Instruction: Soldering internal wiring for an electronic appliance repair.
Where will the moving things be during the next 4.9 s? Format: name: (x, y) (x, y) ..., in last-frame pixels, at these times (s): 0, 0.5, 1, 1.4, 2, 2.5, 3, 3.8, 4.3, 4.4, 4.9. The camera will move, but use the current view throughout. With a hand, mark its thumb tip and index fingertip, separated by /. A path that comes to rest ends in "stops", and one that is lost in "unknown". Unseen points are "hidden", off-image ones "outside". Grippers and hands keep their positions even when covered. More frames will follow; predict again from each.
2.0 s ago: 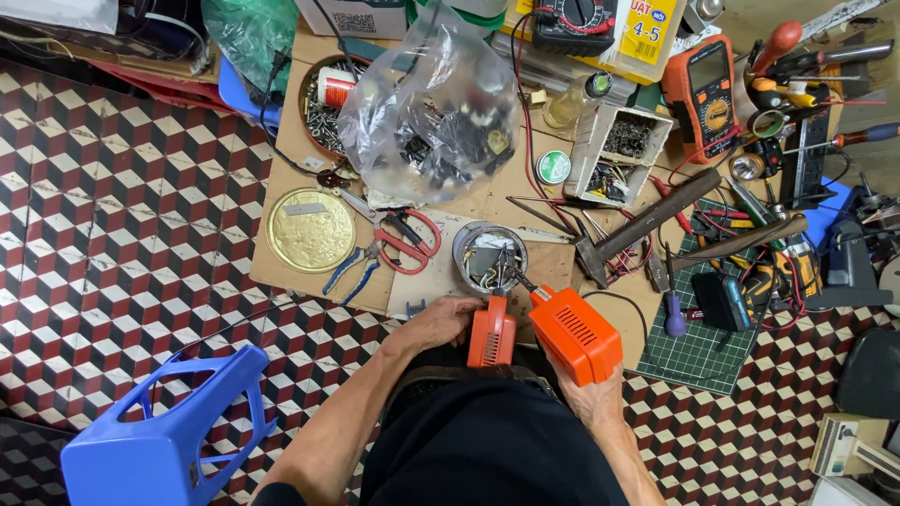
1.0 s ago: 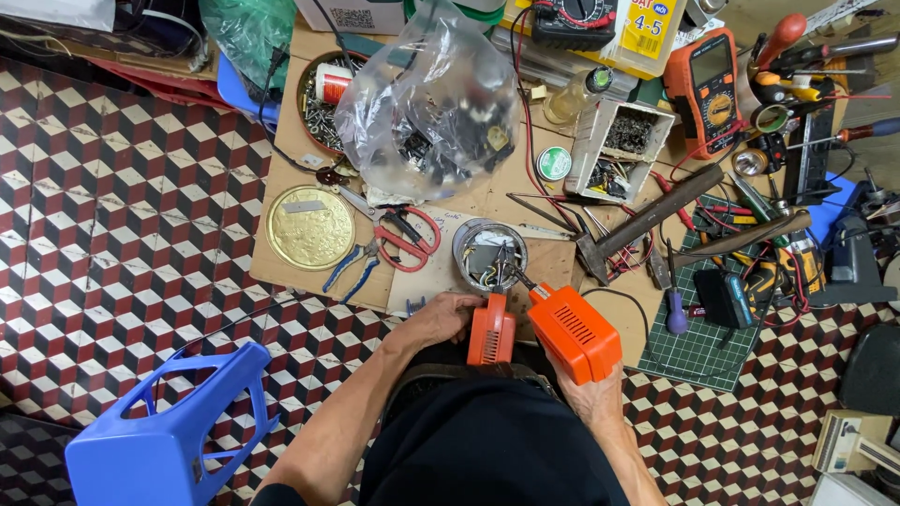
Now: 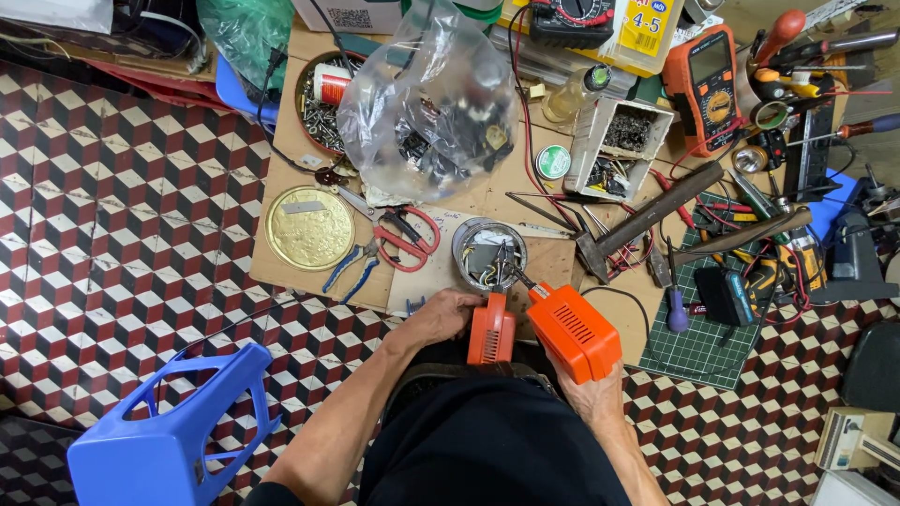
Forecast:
left hand: (459, 318)/(485, 301) (458, 318)/(485, 301) (460, 314)/(487, 300) (462, 318)/(464, 306) (480, 272)/(476, 265) (482, 259)/(477, 257) (483, 260)/(476, 257) (488, 262)/(484, 259) stops
right hand: (552, 350)/(555, 337) (551, 351)/(555, 340) (552, 352)/(552, 339) (550, 353)/(557, 344) (545, 343)/(546, 318) stops

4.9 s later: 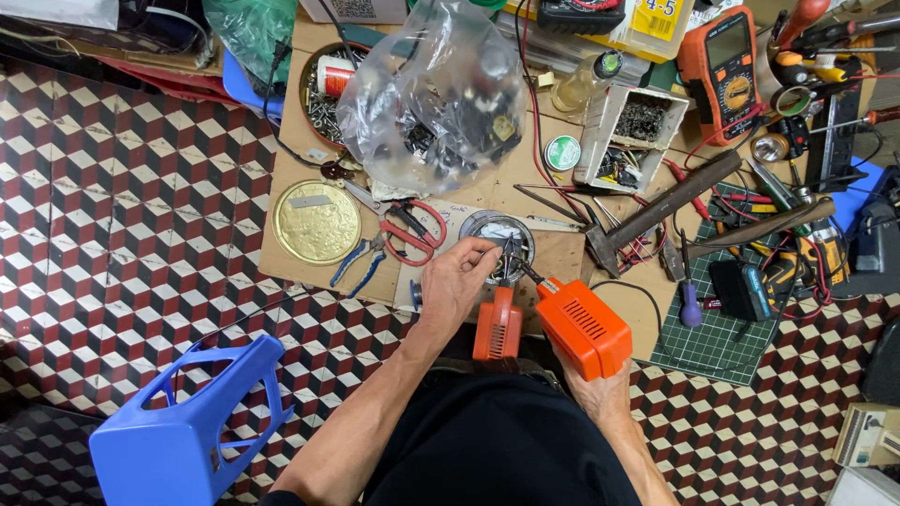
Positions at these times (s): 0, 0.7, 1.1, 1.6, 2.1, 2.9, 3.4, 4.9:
orange soldering gun: (584, 329) (589, 324) (582, 321) (581, 322) (577, 325) (562, 331) (563, 330) (571, 328)
right hand: (552, 337)/(555, 312) (553, 338)/(560, 313) (546, 335)/(552, 306) (545, 332)/(550, 305) (549, 338)/(552, 317) (561, 357)/(560, 349) (561, 358)/(560, 352) (551, 339)/(553, 326)

